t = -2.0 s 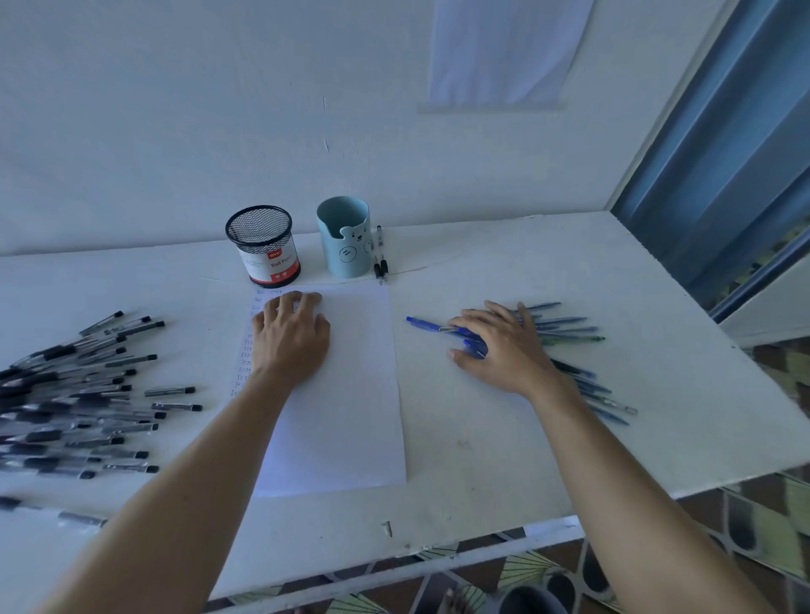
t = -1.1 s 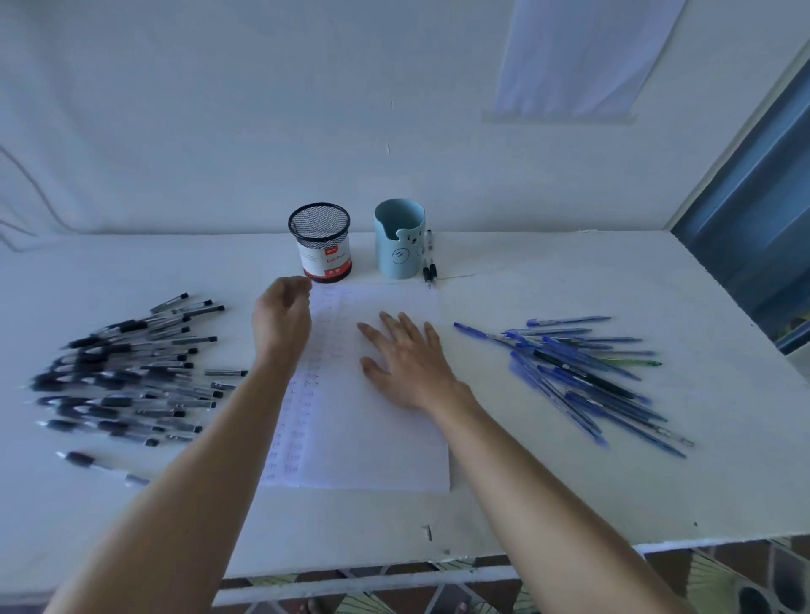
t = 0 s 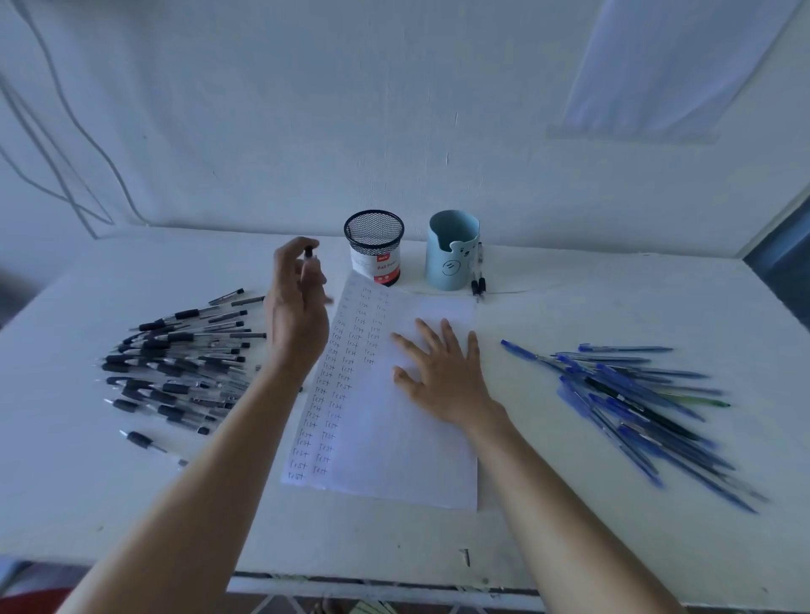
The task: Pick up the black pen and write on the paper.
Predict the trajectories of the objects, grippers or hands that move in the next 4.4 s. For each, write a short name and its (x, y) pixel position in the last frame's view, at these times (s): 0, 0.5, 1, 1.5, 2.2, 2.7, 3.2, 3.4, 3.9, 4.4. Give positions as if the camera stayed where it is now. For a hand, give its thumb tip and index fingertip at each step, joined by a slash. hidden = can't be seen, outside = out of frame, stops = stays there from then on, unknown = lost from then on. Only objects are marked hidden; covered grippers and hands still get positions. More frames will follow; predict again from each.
black pen with clear barrel: (308, 272) (339, 342) (339, 316) (326, 328) (331, 327) (338, 330) (341, 330) (343, 332) (350, 326) (367, 337)
left hand: (310, 261)/(316, 247) (320, 277)/(340, 282) (356, 291)/(363, 314) (346, 346)/(334, 343) (346, 346)/(332, 343) (351, 348)/(338, 343) (355, 348)/(344, 341) (356, 349)/(344, 343) (354, 295)/(361, 308) (380, 316)/(379, 333)
right hand: (397, 366)/(394, 331) (392, 383)/(406, 330) (390, 384)/(409, 330) (390, 384)/(409, 330) (389, 383)/(409, 330) (390, 383)/(410, 330) (390, 383)/(410, 329) (389, 383)/(409, 329) (413, 373)/(414, 351) (433, 380)/(431, 346)

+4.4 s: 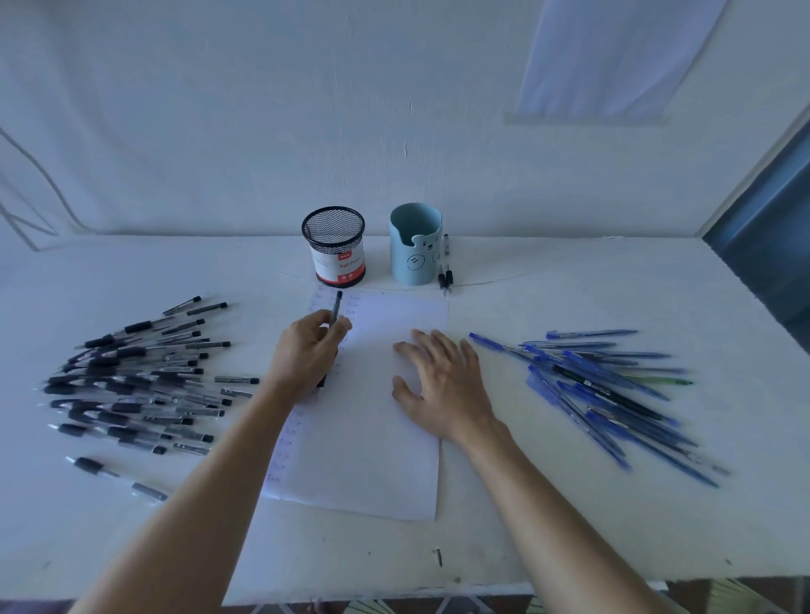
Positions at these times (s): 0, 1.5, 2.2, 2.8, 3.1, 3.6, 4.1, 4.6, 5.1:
black pen with clear barrel: (330, 339) (468, 307) (454, 268) stops
black pen with clear barrel: hidden hidden hidden hidden hidden (192, 342) (221, 320) (291, 340) (282, 333)
left hand: (343, 317)/(344, 334) (357, 335)/(351, 314) (357, 338)/(351, 321) (357, 337)/(351, 320) (348, 333)/(350, 314) (232, 349)/(231, 326) (256, 313)/(255, 300) (284, 293)/(319, 309) (281, 299)/(304, 284)
right hand: (400, 379)/(399, 344) (461, 291)/(467, 282) (448, 250)/(454, 255) (452, 257)/(461, 255) (436, 280)/(432, 272) (381, 376)/(374, 355) (383, 379)/(380, 347) (387, 384)/(381, 345) (372, 391)/(382, 344)

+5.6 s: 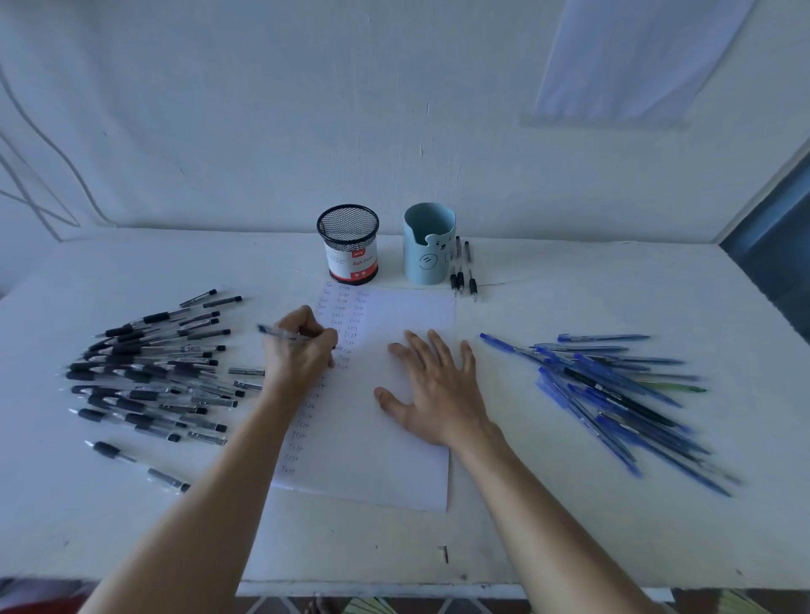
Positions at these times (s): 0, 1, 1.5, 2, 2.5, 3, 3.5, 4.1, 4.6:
black pen with clear barrel: (299, 337) (310, 335) (312, 336) (315, 337) (314, 331) (363, 344) (390, 357) (435, 330) (500, 264)
left hand: (330, 341)/(320, 344) (321, 355)/(309, 349) (325, 355)/(313, 349) (328, 355)/(315, 350) (317, 295)/(325, 310) (372, 339)/(361, 325) (348, 323)/(347, 304) (354, 332)/(349, 313) (352, 334)/(350, 313)
right hand: (382, 388)/(394, 342) (382, 387)/(394, 341) (382, 387)/(394, 340) (382, 387)/(394, 340) (383, 387)/(393, 341) (411, 368)/(408, 332) (402, 358)/(394, 328) (434, 328)/(426, 314) (503, 271)/(497, 251)

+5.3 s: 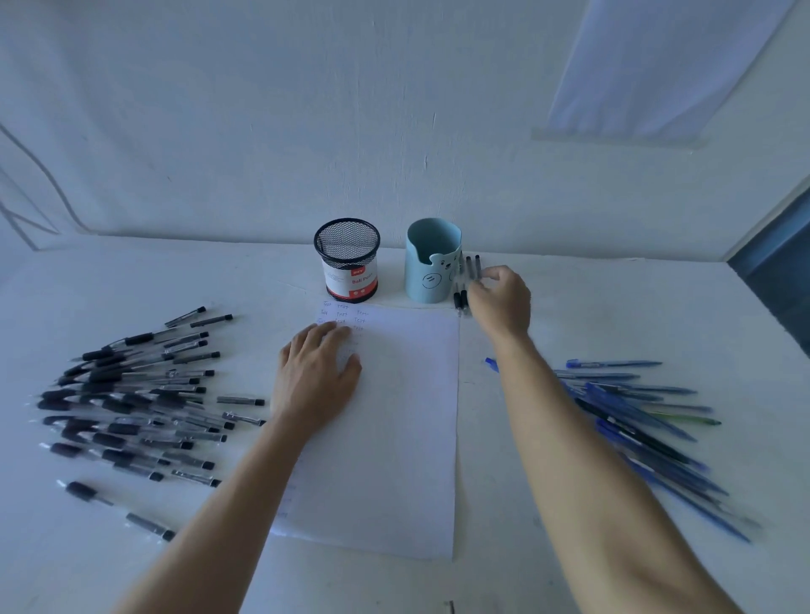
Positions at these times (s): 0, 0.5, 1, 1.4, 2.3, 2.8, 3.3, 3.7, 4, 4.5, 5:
black pen with clear barrel: (213, 399) (210, 400) (206, 402) (218, 376) (316, 366) (309, 347) (285, 370) (289, 368) (291, 369) (296, 371) (297, 372)
left hand: (352, 359)/(346, 332) (298, 349)/(315, 320) (258, 411)/(264, 401) (264, 370)/(262, 361) (301, 320)/(326, 325) (288, 317)/(339, 326) (323, 374)/(310, 379) (311, 391)/(292, 387) (310, 392)/(296, 388) stops
right hand: (478, 282)/(480, 277) (400, 402)/(399, 374) (401, 406)/(401, 373) (402, 405)/(400, 371) (397, 413)/(400, 367) (400, 403)/(404, 367) stops

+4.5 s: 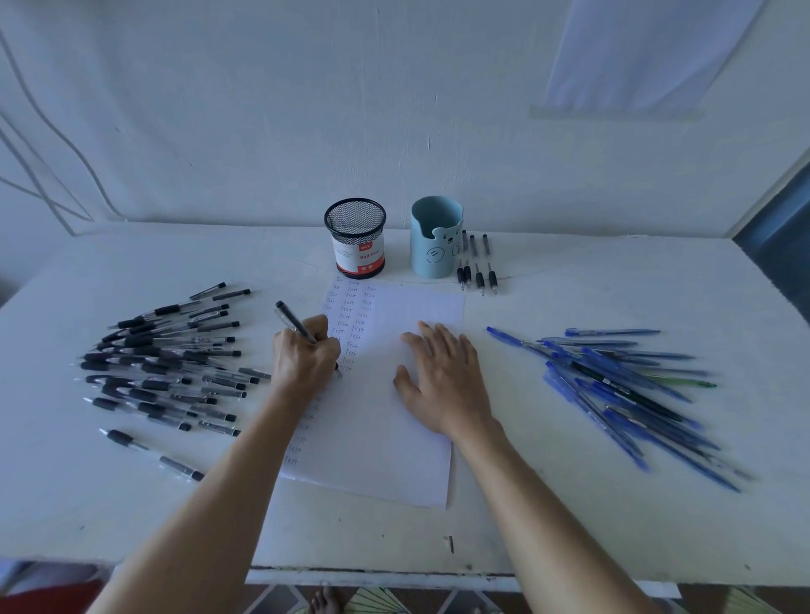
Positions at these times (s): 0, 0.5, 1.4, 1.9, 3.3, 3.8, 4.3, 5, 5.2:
black pen with clear barrel: (309, 337) (310, 338) (301, 328) (335, 330) (417, 336) (511, 266) (491, 259) stops
left hand: (323, 354)/(312, 348) (324, 358)/(312, 352) (324, 306)/(319, 306) (338, 302)/(345, 333) (370, 320)/(374, 300) (370, 320)/(374, 303) (369, 320)/(373, 304) (366, 323)/(368, 303) (335, 313)/(347, 295)
right hand: (404, 367)/(410, 343) (403, 367)/(409, 342) (404, 367)/(410, 343) (404, 367)/(408, 342) (428, 346)/(423, 318) (515, 278)/(518, 263) (498, 257)/(502, 250) (428, 315)/(422, 298) (392, 357)/(392, 335)

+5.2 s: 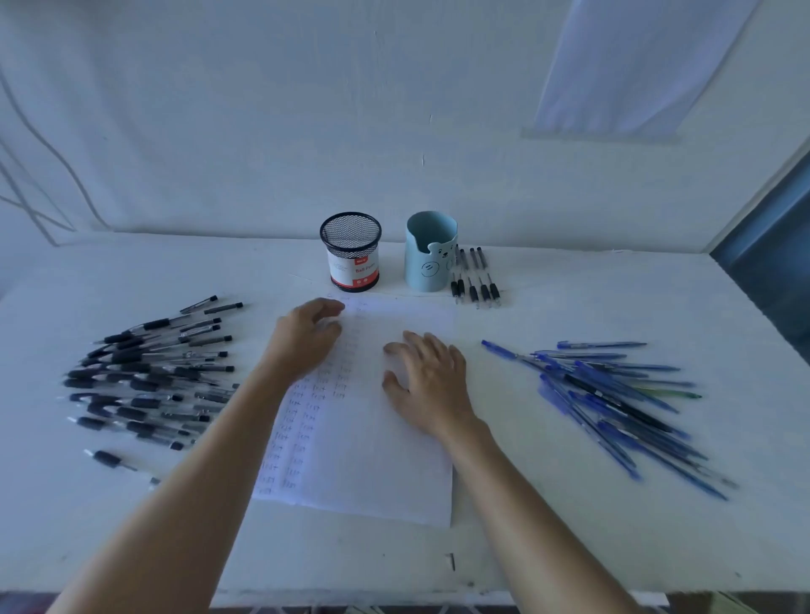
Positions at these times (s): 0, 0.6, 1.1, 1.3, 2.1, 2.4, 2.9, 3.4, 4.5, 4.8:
black pen with clear barrel: (225, 384) (223, 387) (263, 317) (292, 336) (298, 346) (297, 347) (288, 354) (292, 355) stops
left hand: (331, 327)/(343, 309) (271, 399)/(272, 391) (252, 290)/(260, 280) (275, 280)/(314, 298) (273, 314)/(328, 342) (329, 321)/(330, 339) (312, 373)/(293, 372) (313, 376)/(295, 371) (317, 376)/(303, 372) (318, 376)/(302, 374)
right hand: (389, 371)/(388, 348) (390, 378)/(390, 349) (395, 389)/(392, 338) (397, 390)/(392, 341) (384, 389)/(392, 345) stops

